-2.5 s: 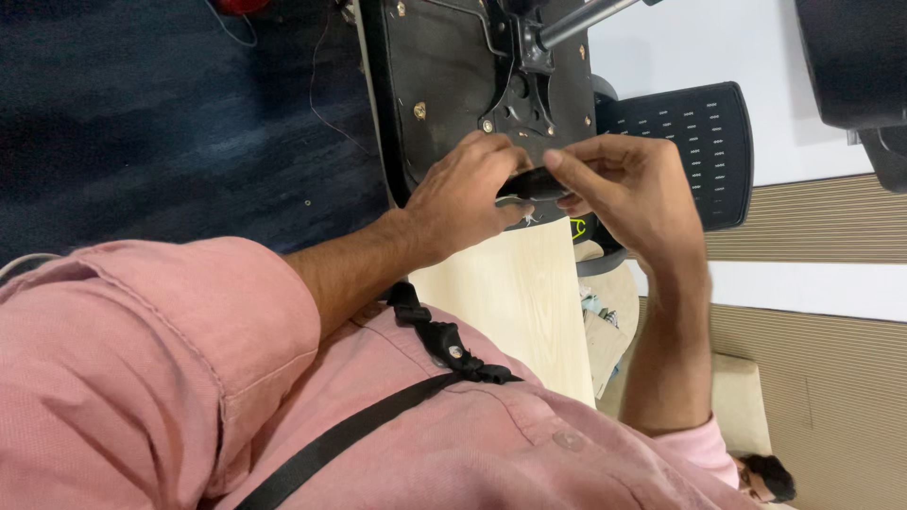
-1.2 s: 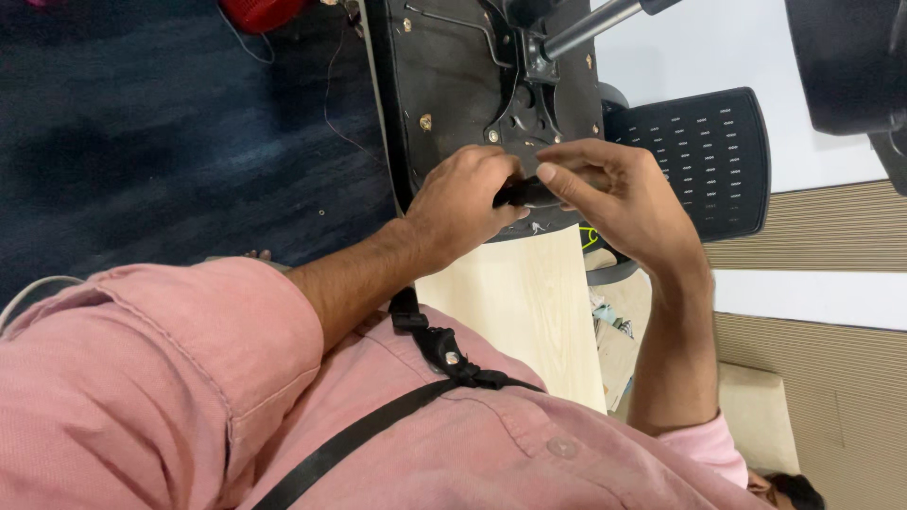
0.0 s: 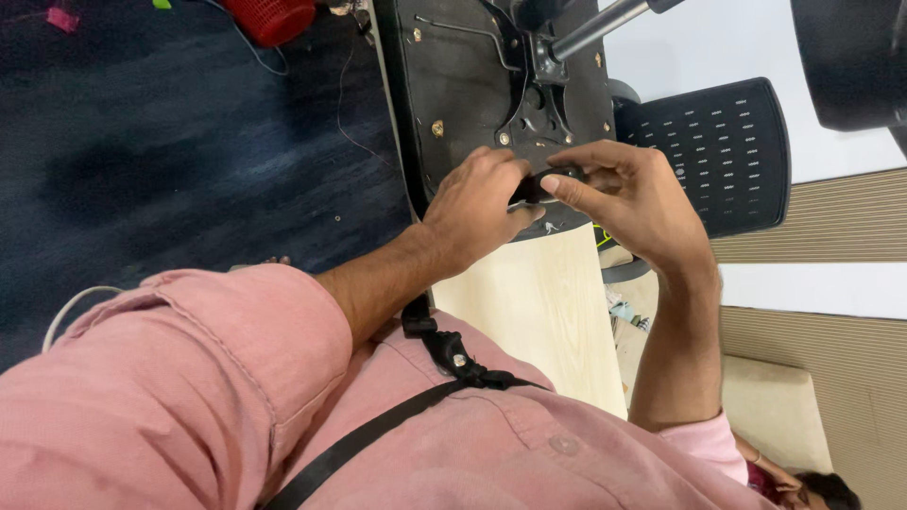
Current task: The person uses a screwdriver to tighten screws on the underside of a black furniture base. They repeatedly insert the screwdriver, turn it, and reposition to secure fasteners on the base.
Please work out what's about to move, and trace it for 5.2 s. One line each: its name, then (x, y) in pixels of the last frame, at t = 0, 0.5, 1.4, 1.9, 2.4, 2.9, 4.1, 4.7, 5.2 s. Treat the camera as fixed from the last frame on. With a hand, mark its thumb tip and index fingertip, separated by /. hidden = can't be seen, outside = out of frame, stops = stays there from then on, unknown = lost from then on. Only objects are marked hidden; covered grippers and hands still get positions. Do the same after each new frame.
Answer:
left hand: (533, 212)/(523, 188) (529, 202)/(523, 188) (517, 196)/(523, 172) (515, 200)/(529, 169) (522, 200)/(529, 175) (525, 196)/(522, 180) (527, 202)/(530, 168) (524, 205)/(538, 175) (535, 207)/(529, 181)
right hand: (553, 195)/(565, 171) (554, 191)/(555, 148) (547, 191)/(539, 158) (541, 193)/(545, 161) (539, 195)/(543, 162) (544, 190)/(550, 149) (540, 190)/(541, 150) (547, 185)/(547, 162) (545, 189)/(555, 166)

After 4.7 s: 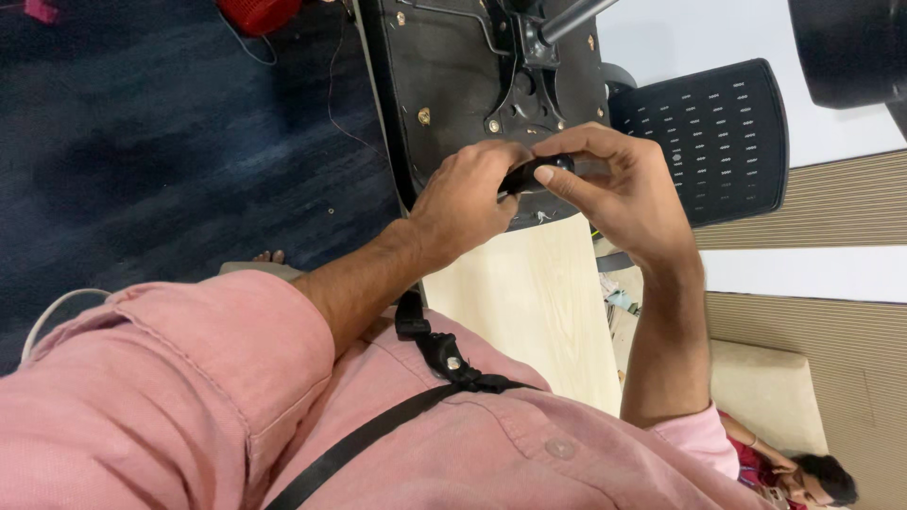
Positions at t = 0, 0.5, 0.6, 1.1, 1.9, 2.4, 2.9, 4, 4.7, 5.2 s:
left hand: (514, 195)/(528, 164) (526, 197)/(520, 171) (525, 193)/(515, 166) (525, 207)/(526, 184) (529, 193)/(527, 166) (520, 197)/(516, 159) (522, 196)/(520, 162) (522, 207)/(518, 169) (519, 203)/(518, 170) (516, 202)/(505, 162)
right hand: (536, 174)/(537, 150) (535, 179)/(546, 154) (530, 164)/(548, 158) (541, 152)/(559, 166) (541, 152)/(559, 141) (533, 164)/(543, 137) (546, 166)/(554, 138) (540, 164)/(549, 141) (558, 166)/(563, 140) (542, 172)/(548, 133)

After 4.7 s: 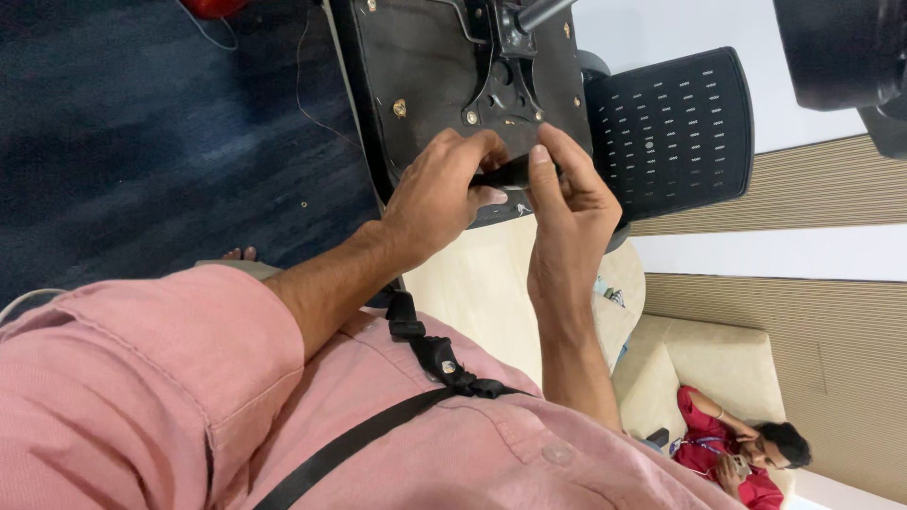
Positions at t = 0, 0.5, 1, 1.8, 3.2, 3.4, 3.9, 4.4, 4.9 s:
left hand: (499, 198)/(498, 164) (496, 197)/(484, 157) (495, 195)/(491, 170) (505, 203)/(506, 167) (514, 203)/(505, 159) (520, 209)/(521, 157) (520, 219)/(521, 171) (512, 189)/(516, 157) (518, 212)/(506, 171)
right hand: (537, 161)/(542, 134) (521, 167)/(527, 127) (518, 176)/(528, 127) (511, 177)/(518, 142) (529, 172)/(544, 154) (537, 178)/(538, 152) (538, 179)/(544, 164) (534, 191)/(533, 153) (524, 168)/(539, 166)

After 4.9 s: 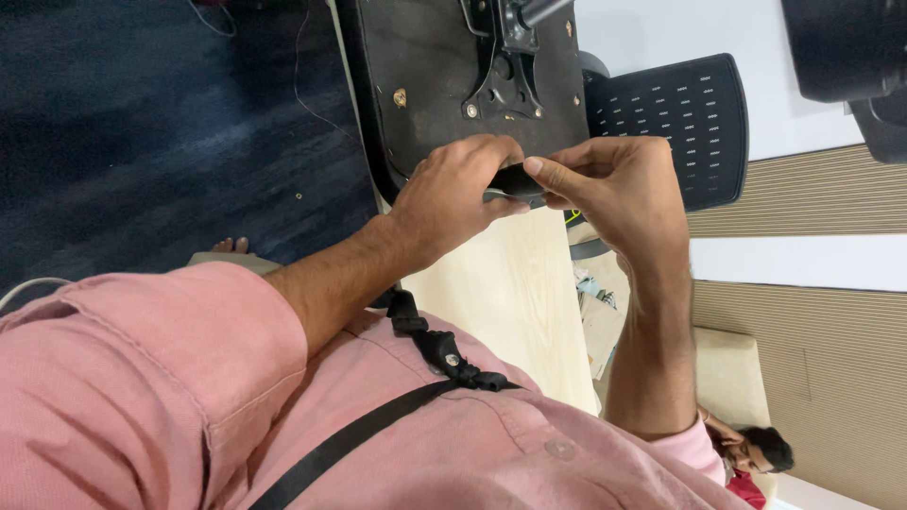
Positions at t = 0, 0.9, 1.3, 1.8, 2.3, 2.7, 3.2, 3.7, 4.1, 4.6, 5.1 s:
left hand: (525, 209)/(515, 167) (508, 197)/(500, 179) (506, 201)/(498, 188) (508, 199)/(503, 187) (505, 197)/(506, 185) (510, 200)/(514, 177) (504, 211)/(488, 177) (507, 226)/(494, 188) (506, 227)/(500, 194) (500, 215)/(489, 181) (511, 213)/(518, 175)
right hand: (533, 164)/(547, 163) (543, 178)/(557, 171) (535, 143)/(549, 202) (533, 202)/(520, 160) (530, 160)/(555, 212) (527, 159)/(560, 224) (520, 203)/(538, 158) (517, 190)/(536, 180) (522, 194)/(540, 179) (531, 201)/(520, 163) (500, 202)/(504, 168)

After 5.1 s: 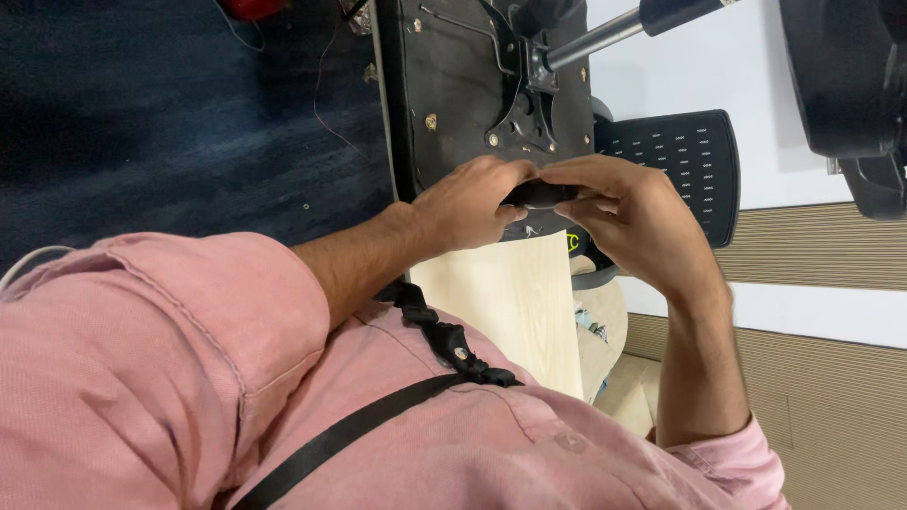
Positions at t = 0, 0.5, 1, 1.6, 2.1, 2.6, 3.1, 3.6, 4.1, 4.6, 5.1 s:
black-handled screwdriver: (526, 194) (529, 194) (529, 189) (526, 187) (533, 195) (521, 192) (522, 200) (513, 197) (511, 195) (505, 194) (517, 190)
left hand: (531, 215)/(540, 180) (530, 222)/(530, 193) (531, 215)/(529, 188) (533, 208)/(521, 192) (528, 214)/(530, 201) (524, 214)/(512, 191) (524, 220)/(510, 210) (473, 206)/(454, 205) (431, 219)/(447, 208) (430, 213)/(442, 207) (516, 214)/(498, 192)
right hand: (535, 198)/(537, 168) (558, 193)/(567, 180) (562, 180)/(570, 170) (557, 171)/(570, 178) (552, 210)/(550, 179) (545, 177)/(546, 182) (541, 222)/(530, 181) (538, 182)/(566, 218) (541, 216)/(535, 169) (528, 187)/(538, 200) (532, 165)/(553, 212)

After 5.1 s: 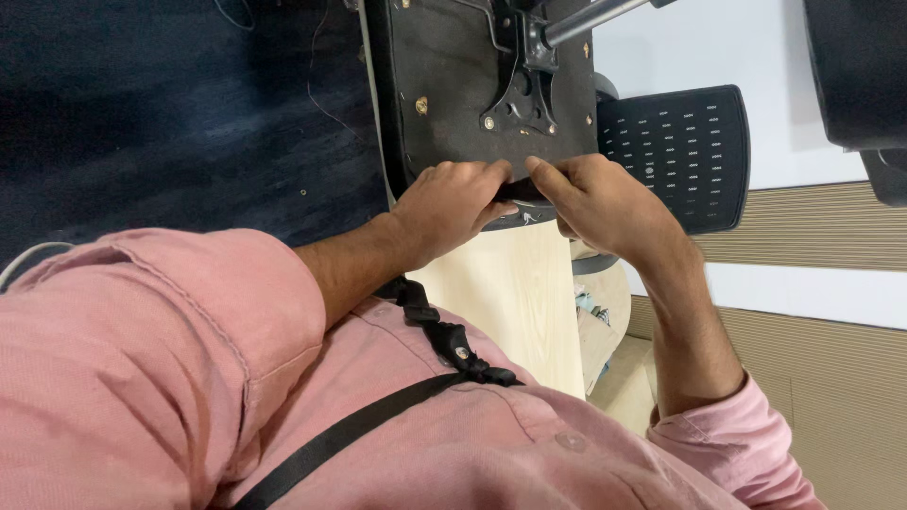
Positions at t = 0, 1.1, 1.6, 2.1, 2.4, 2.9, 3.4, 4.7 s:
left hand: (515, 214)/(497, 191) (511, 204)/(509, 189) (517, 223)/(509, 198) (509, 218)/(511, 201) (507, 216)/(513, 197) (515, 232)/(493, 210) (510, 226)/(515, 207) (510, 210)/(512, 195)
right hand: (530, 164)/(553, 212) (524, 204)/(539, 154) (537, 182)/(544, 198) (517, 218)/(525, 170) (523, 215)/(528, 187) (532, 179)/(565, 235) (529, 228)/(531, 180) (529, 184)/(565, 204)

